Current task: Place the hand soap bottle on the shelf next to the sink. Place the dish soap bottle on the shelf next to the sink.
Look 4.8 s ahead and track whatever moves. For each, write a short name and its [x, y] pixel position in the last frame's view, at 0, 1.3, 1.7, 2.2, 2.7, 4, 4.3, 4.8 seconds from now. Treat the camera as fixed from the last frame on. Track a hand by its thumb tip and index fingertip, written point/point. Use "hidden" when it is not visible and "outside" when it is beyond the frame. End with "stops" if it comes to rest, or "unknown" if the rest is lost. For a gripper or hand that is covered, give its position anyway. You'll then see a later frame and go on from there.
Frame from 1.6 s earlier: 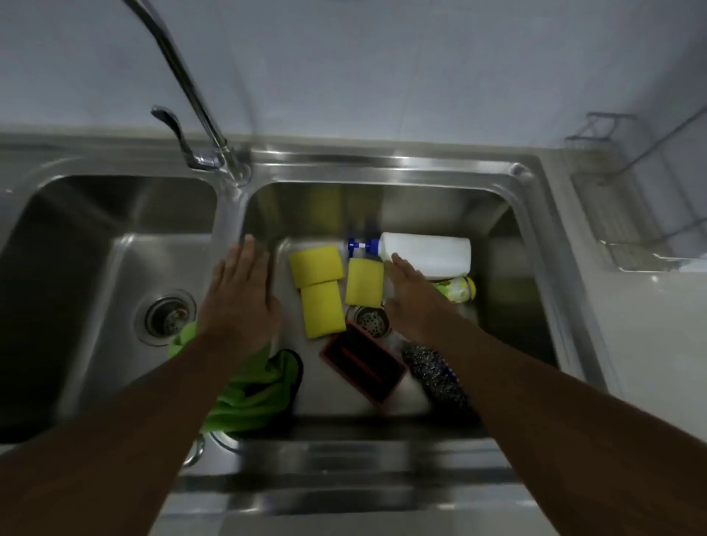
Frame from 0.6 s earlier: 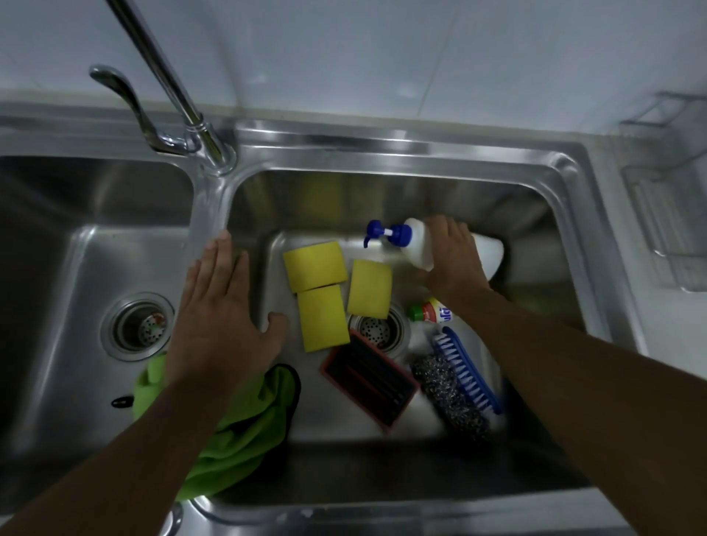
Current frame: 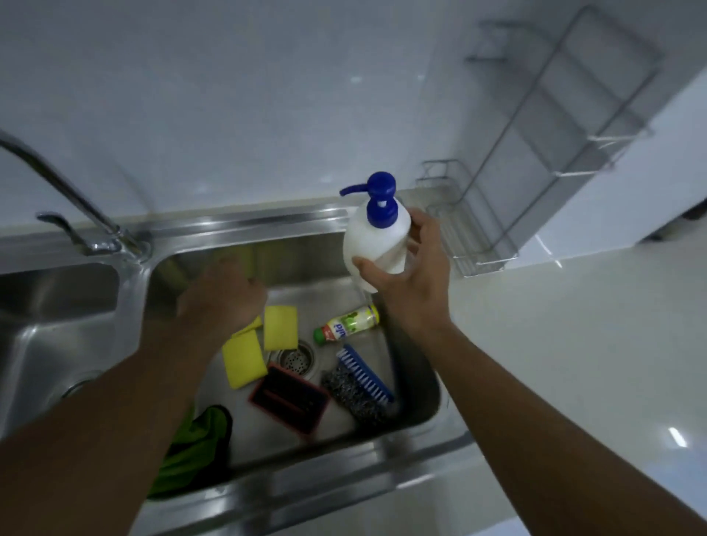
white soap bottle with blue pump: [376, 238] [660, 6] outside outside outside stops
yellow dish soap bottle with green cap: [350, 324] [350, 324] [350, 324] [350, 324] [350, 324] [366, 318] [341, 326] [383, 259]
left hand: [254, 279]/[243, 269] [581, 119]/[546, 78] [573, 104]/[539, 67] [569, 99]/[532, 66] [404, 187]/[382, 150] [187, 365]/[169, 318] [190, 372]/[171, 325] [311, 274]/[306, 257]
right hand: [357, 261]/[400, 212] [614, 26]/outside [557, 13]/outside outside [527, 18]/outside [326, 352]/[320, 331] [343, 334]/[324, 311] [384, 236]/[391, 207]

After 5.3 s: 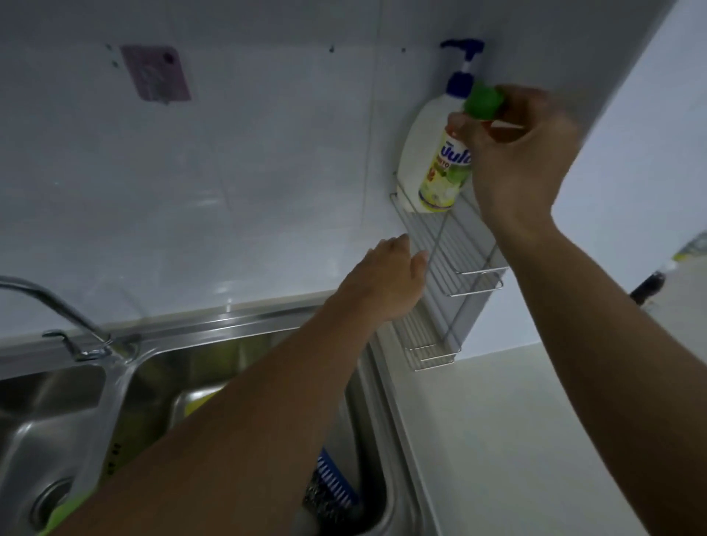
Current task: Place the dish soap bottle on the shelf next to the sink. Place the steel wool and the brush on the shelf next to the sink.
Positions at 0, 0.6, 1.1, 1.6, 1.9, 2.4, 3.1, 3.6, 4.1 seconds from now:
yellow dish soap bottle with green cap: [454, 158] [427, 184] stops
steel wool scourer: [320, 500] [320, 500] [320, 500] [320, 500] [320, 500] [306, 473] [294, 410] [294, 308] [422, 205]
blue scrub brush: [336, 480] [336, 480] [336, 480] [336, 480] [322, 463] [326, 463] [323, 406] [385, 271] [465, 219]
left hand: [428, 249]/[408, 230] [451, 249]/[425, 218] [387, 277]/[375, 244] [292, 438]/[285, 407] [306, 510]/[305, 498] [321, 506]/[313, 490] [287, 412]/[278, 406] [288, 309]/[279, 304] [418, 201]/[402, 192]
right hand: [455, 115]/[485, 97] [422, 157]/[441, 141] [424, 180]/[445, 153] [315, 408]/[306, 382] [328, 480]/[312, 453] [330, 490]/[328, 474] [314, 421]/[319, 399] [377, 293]/[395, 269] [475, 234]/[476, 216]

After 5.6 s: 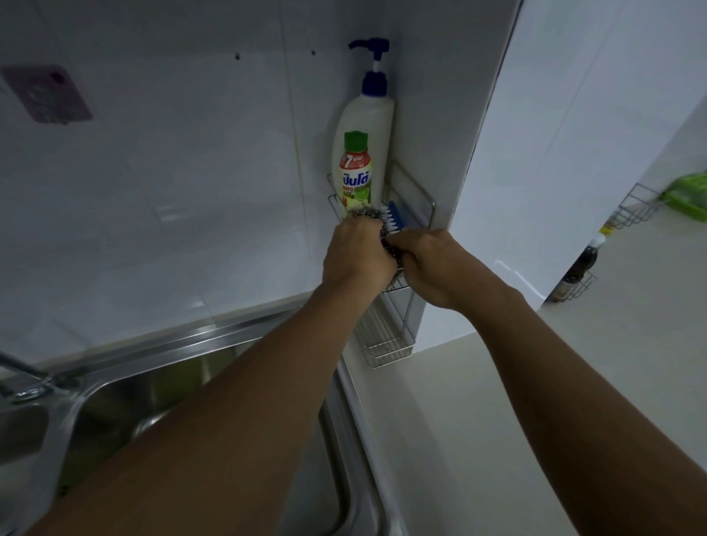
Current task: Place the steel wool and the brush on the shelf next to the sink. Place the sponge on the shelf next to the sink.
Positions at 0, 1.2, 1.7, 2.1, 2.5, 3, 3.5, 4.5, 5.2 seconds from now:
steel wool scourer: [378, 224] [386, 241] stops
yellow sponge: [177, 481] [177, 481] [177, 481] [175, 474] [161, 472] [115, 454] [21, 475] outside [4, 494]
yellow sponge: [218, 438] [218, 438] [218, 438] [214, 431] [191, 429] [142, 435] [73, 465] [52, 487] [56, 482]
yellow sponge: [170, 436] [170, 436] [170, 436] [170, 436] [170, 436] [170, 436] [170, 436] [181, 459] [70, 446]
left hand: [386, 245]/[379, 228] [152, 443]/[146, 406] [170, 499]/[155, 480] [192, 470]/[152, 479] [155, 471]/[149, 466] [120, 454]/[121, 432] [37, 462]/[34, 455] outside/[18, 476] [25, 481]/[17, 467]
right hand: [406, 249]/[393, 257] [189, 408]/[191, 392] [201, 475]/[210, 445] [193, 456]/[216, 435] [176, 445]/[197, 423] [124, 460]/[140, 426] [145, 435]/[145, 419] [188, 465]/[180, 443] [47, 475]/[70, 435]

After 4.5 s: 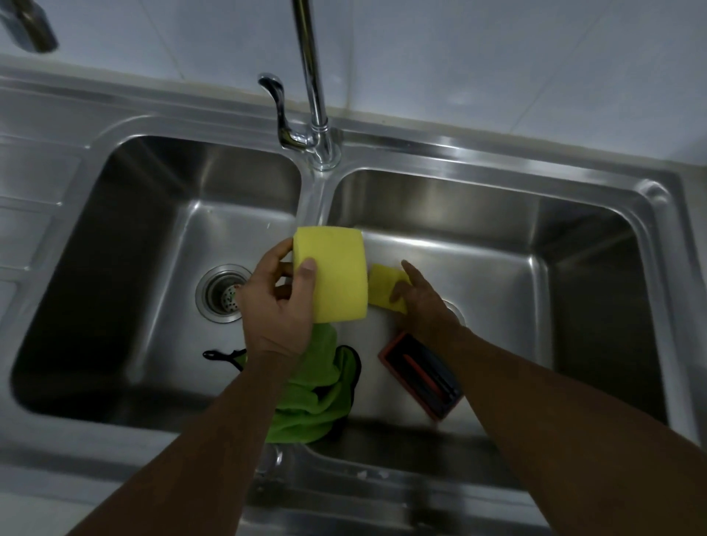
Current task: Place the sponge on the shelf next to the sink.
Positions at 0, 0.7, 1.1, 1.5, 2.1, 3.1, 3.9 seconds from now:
yellow sponge: [297, 260] [308, 257] [345, 255] [420, 262] outside hidden hidden
yellow sponge: [333, 273] [340, 269] [361, 255] [444, 264] outside hidden hidden
yellow sponge: [388, 287] [387, 243] [408, 263] [493, 262] outside outside outside
left hand: [301, 259]/[296, 240] [327, 256]/[306, 231] [371, 258]/[350, 228] [439, 248]/[436, 222] outside outside outside
right hand: [402, 300]/[393, 272] [377, 270]/[407, 229] [394, 291]/[426, 240] [498, 287]/[515, 246] outside outside outside

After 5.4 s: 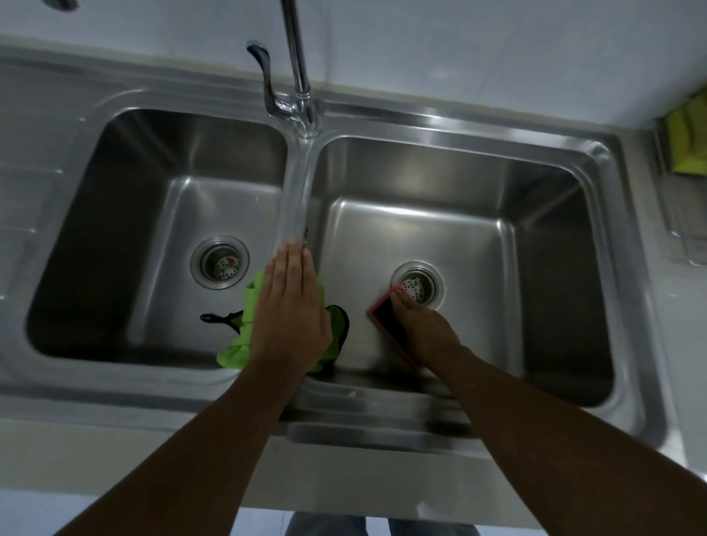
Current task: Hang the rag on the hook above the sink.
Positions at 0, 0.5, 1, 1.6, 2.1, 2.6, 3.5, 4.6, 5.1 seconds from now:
red scrubber with black handle: [394, 324] [461, 269] outside outside outside stops
green rag with black trim: [256, 323] [256, 323] [256, 323] [256, 323] [256, 323] [256, 323] [296, 309] [463, 271] [538, 235]
left hand: [317, 300]/[298, 251] [397, 296]/[390, 233] [663, 259]/[706, 184] [700, 243]/outside [667, 240]/[694, 182] [490, 255]/[495, 197] [266, 366]/[264, 291] [495, 212]/[499, 221] [502, 195]/[509, 255]
right hand: [404, 332]/[395, 287] [486, 261]/[494, 222] outside outside outside [568, 266]/[587, 217] [276, 322]/[282, 278] [574, 228]/[528, 216] outside

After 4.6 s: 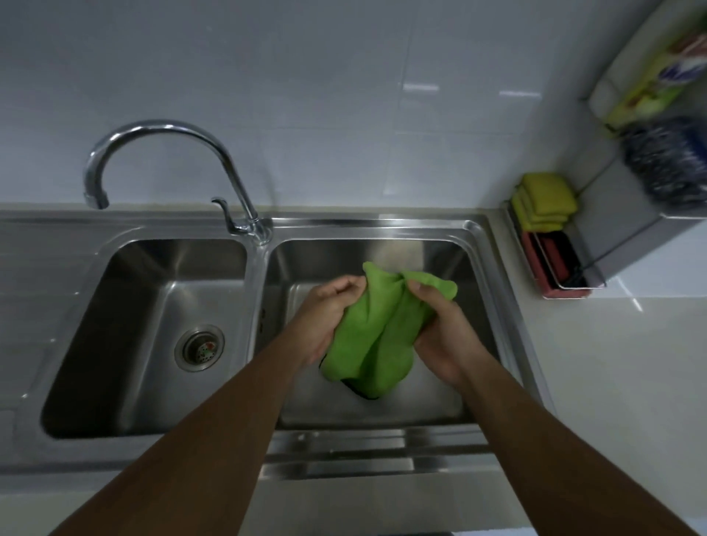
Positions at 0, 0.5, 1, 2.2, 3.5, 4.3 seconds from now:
green rag with black trim: [382, 326] [427, 292] [419, 302] [375, 221] [380, 165] [380, 177]
left hand: [364, 285]/[374, 289] [369, 274]/[393, 310] [423, 224]/[426, 228] [386, 46]/[393, 51] [374, 65]/[367, 105] [294, 143]/[294, 147]
right hand: [403, 290]/[390, 284] [476, 254]/[464, 245] [463, 298]/[433, 276] [395, 65]/[397, 63] [410, 83]/[407, 90] [468, 139]/[462, 148]

